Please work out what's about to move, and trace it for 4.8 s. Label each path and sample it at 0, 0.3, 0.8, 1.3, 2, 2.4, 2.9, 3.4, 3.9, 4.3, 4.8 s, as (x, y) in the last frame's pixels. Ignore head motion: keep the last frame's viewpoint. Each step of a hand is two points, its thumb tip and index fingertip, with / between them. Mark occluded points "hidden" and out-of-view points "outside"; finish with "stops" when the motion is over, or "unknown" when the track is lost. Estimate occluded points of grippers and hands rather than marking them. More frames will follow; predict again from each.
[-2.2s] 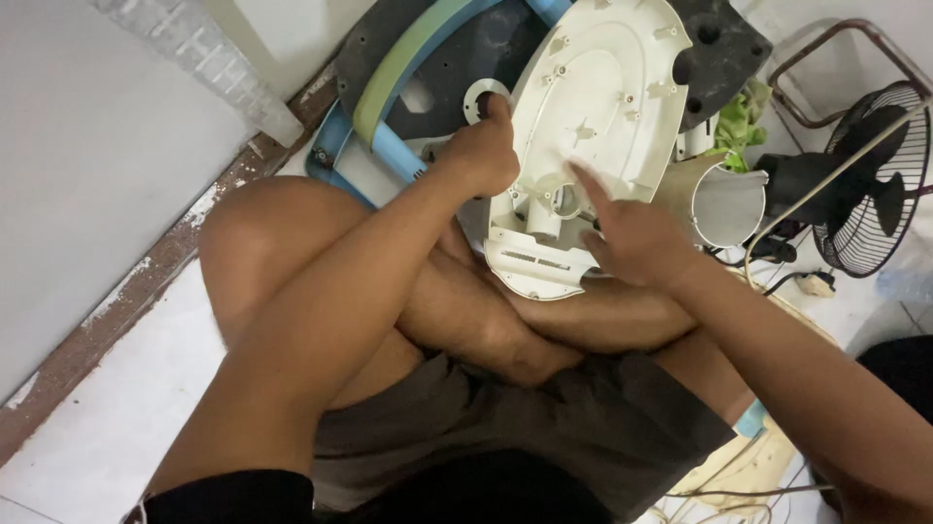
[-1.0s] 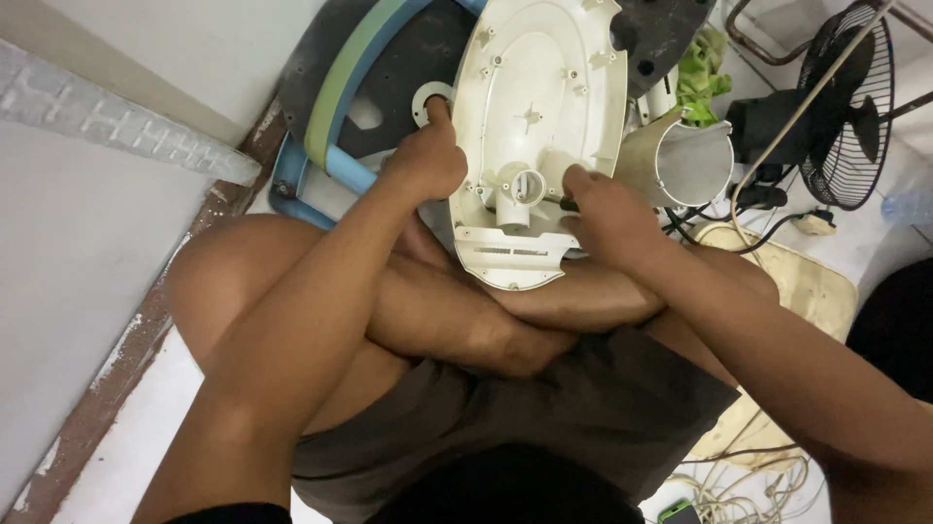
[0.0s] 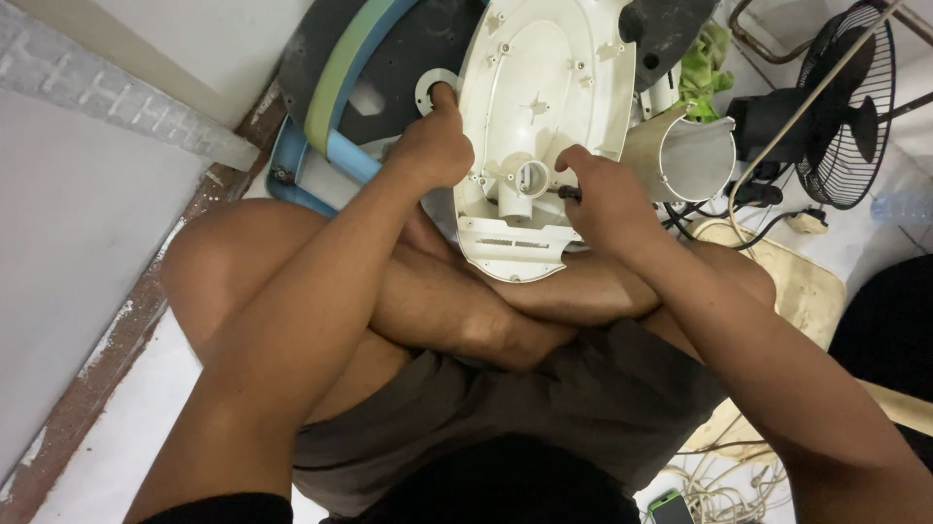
black-handled screwdriver: (569, 192) (563, 193) (564, 195) (565, 195) (571, 194) (563, 185) (560, 185) (566, 191) (599, 188) (628, 232) (641, 205)
left hand: (451, 144)/(449, 115) (453, 144)/(447, 113) (449, 146)/(448, 116) (449, 144)/(447, 114) (447, 146)/(448, 116) (450, 144)/(445, 115) (449, 144)/(448, 116) (449, 142)/(447, 114) (445, 144)/(445, 111) (450, 139)/(442, 110) (451, 132)/(427, 98)
right hand: (574, 202)/(562, 171) (573, 184)/(569, 172) (577, 186)/(572, 171) (572, 187)/(571, 169) (568, 201)/(561, 167) (568, 190)/(569, 179) (560, 189)/(572, 183) (574, 200)/(579, 197) (602, 193)/(608, 195) (643, 195)/(640, 197) (649, 155)/(624, 161)

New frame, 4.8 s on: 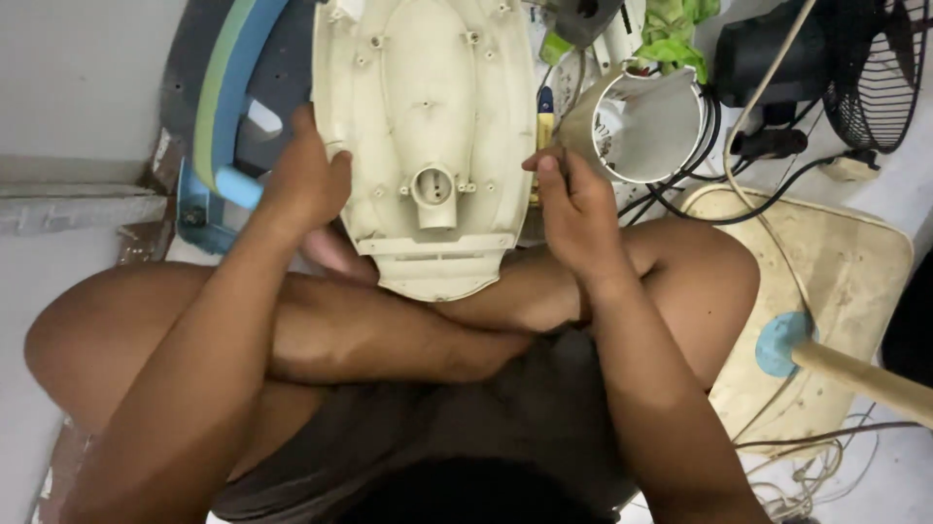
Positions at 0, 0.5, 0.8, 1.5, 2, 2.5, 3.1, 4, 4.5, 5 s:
cream oval plastic fan base housing: (429, 105) (399, 115) (434, 102) (426, 107) (409, 111) (349, 113) (320, 118) (385, 106) (397, 105) (432, 104)
black-handled screwdriver: (558, 211) (563, 175) (556, 173) (522, 207) (476, 211) stops
left hand: (344, 152)/(316, 117) (338, 159)/(285, 127) (364, 171)/(331, 126) (366, 254)/(392, 241) (375, 219)/(372, 223) (310, 208)/(318, 214) (288, 234)/(313, 213) (330, 186)/(347, 211) (354, 205)/(364, 218) (393, 218)/(401, 223)
right hand: (553, 152)/(528, 163) (545, 158)/(523, 154) (547, 174)/(528, 151) (541, 231)/(522, 211) (498, 218)/(489, 218) (491, 220)/(481, 221) (491, 224)/(483, 220) (485, 224)/(479, 220) (471, 218)/(471, 213) (469, 215)/(465, 211)

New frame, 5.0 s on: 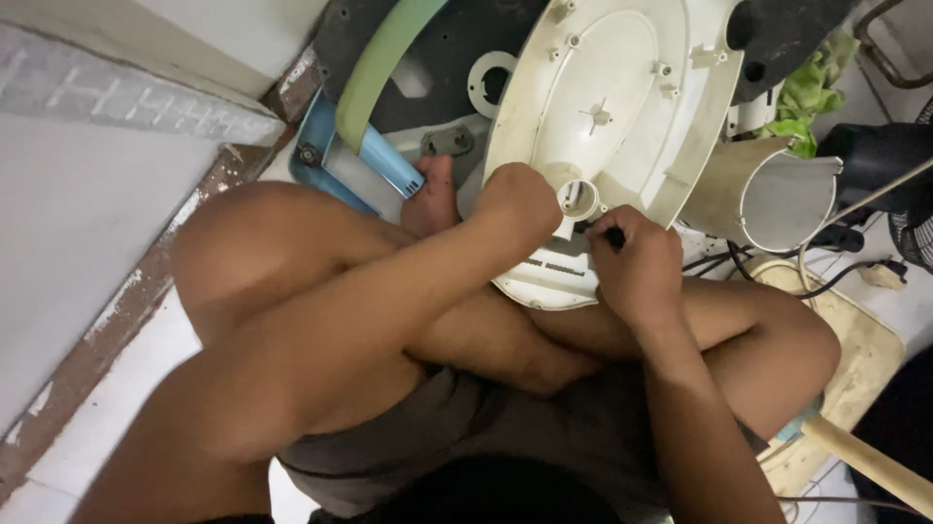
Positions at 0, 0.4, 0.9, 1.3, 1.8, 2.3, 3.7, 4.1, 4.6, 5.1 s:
cream oval plastic fan base housing: (598, 118) (593, 116) (578, 113) (557, 99) (562, 109) (561, 115) (568, 114) (553, 110) (562, 118) (561, 117)
black-handled screwdriver: (598, 231) (593, 231) (596, 232) (599, 239) (612, 234) (648, 241) (747, 228) (752, 229) (725, 230) (701, 246)
left hand: (512, 214)/(518, 221) (495, 204)/(487, 208) (465, 204)/(458, 212) (459, 205)/(478, 202) (490, 197)/(475, 193) (491, 202)/(477, 199) (494, 200)/(482, 205) (499, 209)/(472, 200) (523, 210)/(500, 203) (519, 206)/(503, 194)
right hand: (596, 234)/(594, 229) (597, 234)/(598, 229) (597, 239)/(601, 235) (607, 252)/(605, 238) (632, 250)/(622, 242) (664, 254)/(656, 248) (766, 232)/(779, 225) (769, 231)/(780, 224) (749, 230)/(758, 220) (735, 231)/(742, 220)

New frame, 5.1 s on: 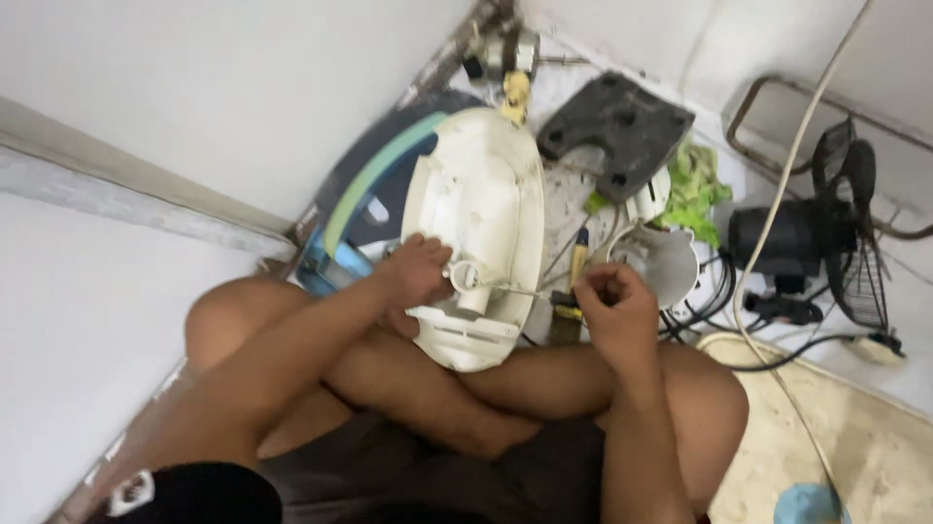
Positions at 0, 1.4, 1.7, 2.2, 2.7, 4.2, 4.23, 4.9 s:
black-handled screwdriver: (560, 298) (552, 310) (561, 311) (558, 309) (551, 310) (450, 318) (451, 316) (455, 307)
left hand: (452, 291)/(441, 283) (452, 294)/(443, 285) (452, 300)/(448, 288) (452, 295)/(450, 285) (438, 306)/(438, 291) stops
right hand: (581, 284)/(588, 276) (575, 296)/(582, 283) (583, 294)/(588, 283) (584, 292)/(587, 280) (575, 289)/(579, 280) (447, 335)/(446, 326) (446, 335)/(447, 326) (452, 309)/(454, 301)

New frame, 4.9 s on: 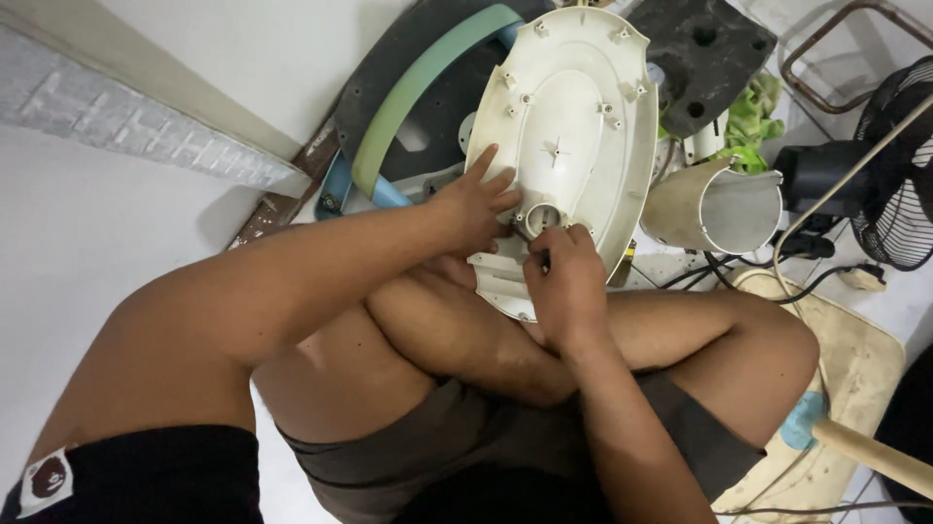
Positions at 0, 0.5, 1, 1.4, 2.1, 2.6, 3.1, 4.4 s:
cream oval plastic fan base housing: (557, 154) (556, 153) (558, 152) (556, 153) (564, 154) (588, 160) (588, 160) (563, 153)
black-handled screwdriver: (539, 255) (526, 248) (538, 250) (532, 247) (588, 277) (609, 290) (594, 308) (572, 253)
left hand: (496, 250)/(507, 230) (497, 251)/(506, 229) (499, 250)/(496, 223) (496, 239)/(498, 211) (523, 229)/(512, 217) (596, 285)/(582, 290) (580, 300)/(589, 261) (516, 206)/(511, 220)
right hand: (535, 257)/(539, 248) (525, 252)/(529, 243) (536, 253)/(538, 251) (539, 248)/(541, 246) (610, 283)/(617, 277) (642, 294)/(649, 279) (570, 315)/(575, 290) (576, 261)/(562, 259)

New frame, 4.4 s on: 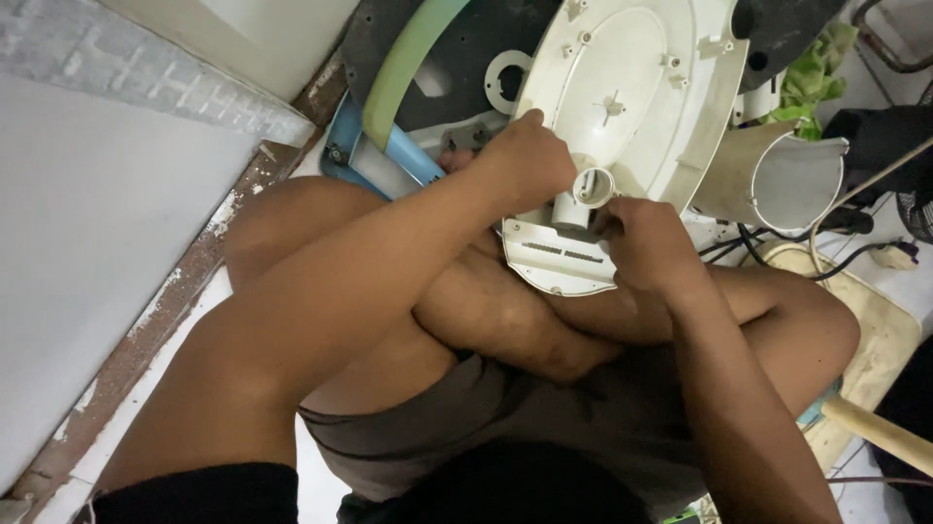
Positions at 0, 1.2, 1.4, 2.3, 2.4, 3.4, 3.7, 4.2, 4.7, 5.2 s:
black-handled screwdriver: (606, 223) (598, 224) (600, 227) hidden hidden hidden (613, 245) (697, 253) (744, 264) (765, 276)
left hand: (547, 166)/(541, 182) (517, 212)/(561, 170) (488, 215)/(570, 147) (540, 187)/(537, 168) (542, 186)/(537, 166) (537, 195)/(533, 164) (532, 195)/(528, 177) (535, 197)/(532, 183) (488, 239)/(536, 191) (516, 192)/(519, 189)
right hand: (611, 232)/(595, 228) (622, 237)/(595, 237) (618, 238)/(591, 241) (600, 232)/(602, 224) (599, 234)/(603, 223) (627, 229)/(620, 226) (653, 230)/(633, 225) (726, 254)/(711, 228) (756, 267)/(746, 260) (775, 275)/(766, 278)

